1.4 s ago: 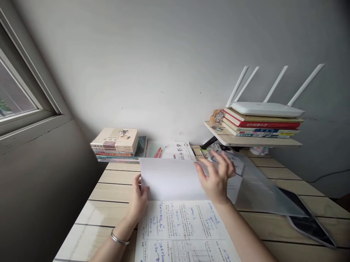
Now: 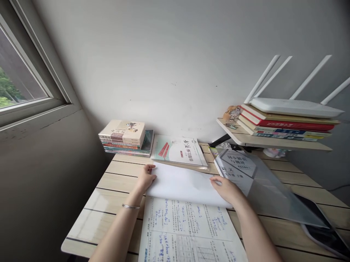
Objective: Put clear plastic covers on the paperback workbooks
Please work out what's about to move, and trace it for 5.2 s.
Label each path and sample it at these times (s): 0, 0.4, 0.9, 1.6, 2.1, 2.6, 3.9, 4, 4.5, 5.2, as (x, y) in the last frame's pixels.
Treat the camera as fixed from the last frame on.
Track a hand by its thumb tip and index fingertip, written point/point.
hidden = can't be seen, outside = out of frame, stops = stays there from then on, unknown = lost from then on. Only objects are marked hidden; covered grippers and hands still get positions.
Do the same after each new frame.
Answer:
open paperback workbook with blue handwriting: (189, 210) (188, 212) (189, 212) (188, 223) (188, 224) (186, 221) (187, 213) stops
clear plastic book cover: (187, 191) (187, 193) (188, 193) (187, 199) (187, 199) (186, 197) (185, 190) (185, 190) (185, 181) (183, 180)
left hand: (156, 177)/(154, 167) (156, 177)/(156, 164) (156, 171)/(151, 159) (155, 171)/(152, 165) (156, 170)/(154, 166) (159, 165)/(159, 168) (157, 174)/(152, 168) (157, 173)/(153, 167) (160, 168)/(155, 166) (158, 164)/(156, 164)
right hand: (213, 182)/(210, 181) (219, 188)/(217, 186) (178, 164)/(180, 167) (181, 178)/(184, 183) (178, 178)/(183, 185) (181, 172)/(184, 179) (212, 178)/(214, 180) (212, 178)/(213, 179) (216, 176)/(216, 171) (210, 180)/(205, 175)

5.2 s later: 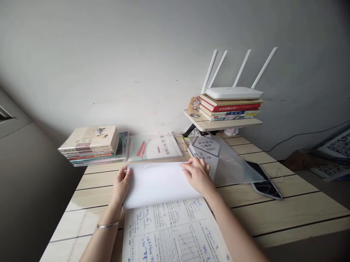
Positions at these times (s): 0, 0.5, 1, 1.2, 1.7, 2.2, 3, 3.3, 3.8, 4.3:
right hand: (184, 170)/(179, 167) (175, 172)/(174, 161) (187, 165)/(184, 159) (189, 163)/(186, 160) (190, 163)/(191, 162) (192, 166)/(191, 166) (190, 166)/(191, 166) (193, 163)/(193, 166) (192, 166)/(193, 169) (189, 166)/(190, 169)

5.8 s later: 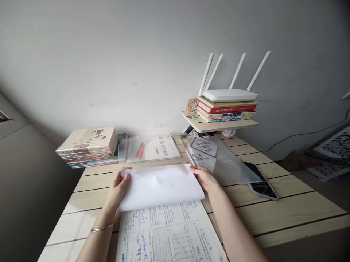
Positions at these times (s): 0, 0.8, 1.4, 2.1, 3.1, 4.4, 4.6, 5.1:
clear plastic book cover: (156, 178) (157, 178) (162, 185) stops
left hand: (130, 174)/(130, 169) (128, 172)/(127, 173) (164, 167)/(168, 163) (181, 162)/(179, 163) (155, 169)/(157, 164) (128, 177)/(128, 176) (127, 178)/(128, 176) (128, 178)/(128, 171)
right hand: (188, 168)/(192, 168) (187, 165)/(187, 165) (184, 167)/(187, 167) (189, 171)/(190, 170) (189, 171)/(189, 167) (133, 210)/(133, 188) (133, 212)/(133, 191) (136, 184)/(133, 175)

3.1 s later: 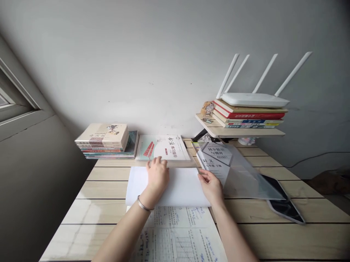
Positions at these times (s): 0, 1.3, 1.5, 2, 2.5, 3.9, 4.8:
left hand: (164, 168)/(165, 164) (136, 173)/(136, 172) (135, 173)/(136, 172) (136, 173)/(136, 167) (137, 171)/(135, 170) (137, 169)/(134, 166) (136, 175)/(135, 172)
right hand: (198, 175)/(199, 171) (139, 205)/(140, 183) (139, 207)/(140, 186) (143, 180)/(141, 172) (144, 181)/(142, 176) (138, 193)/(137, 187) (138, 197)/(138, 190)

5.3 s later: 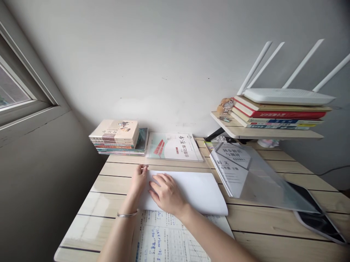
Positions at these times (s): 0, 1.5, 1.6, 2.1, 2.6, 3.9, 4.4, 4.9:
clear plastic book cover: (180, 188) (181, 178) (179, 177) (179, 177) (179, 178) (180, 182) stops
left hand: (147, 166)/(148, 167) (147, 163)/(148, 164) (147, 163)/(147, 164) (146, 163)/(146, 164) (145, 163)/(145, 168) (144, 172)/(143, 177) stops
right hand: (150, 193)/(149, 188) (217, 174)/(221, 179) (214, 176)/(217, 182) (210, 174)/(213, 180) (208, 174)/(211, 182) (208, 173)/(210, 177) (212, 171)/(214, 176) (209, 172)/(218, 177)

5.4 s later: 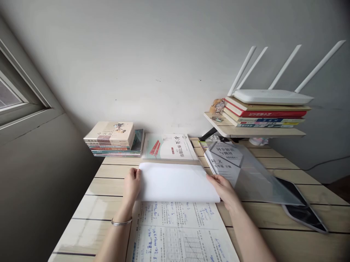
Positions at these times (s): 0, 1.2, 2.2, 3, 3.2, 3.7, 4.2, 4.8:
open paperback workbook with blue handwriting: (179, 207) (180, 206) (180, 203) (179, 202) (179, 202) (180, 199) stops
clear plastic book cover: (176, 179) (176, 178) (178, 171) (177, 170) (176, 170) (179, 169) stops
left hand: (139, 170)/(139, 175) (142, 168)/(142, 172) (144, 167)/(143, 171) (141, 166)/(141, 164) (145, 169)/(145, 168) (146, 169)/(146, 170) stops
right hand: (206, 175)/(209, 181) (206, 173)/(209, 178) (161, 150)/(161, 151) (157, 164)/(158, 160) (158, 165)/(160, 159) (157, 164)/(161, 156) (159, 163)/(161, 154) (162, 156)/(162, 153)

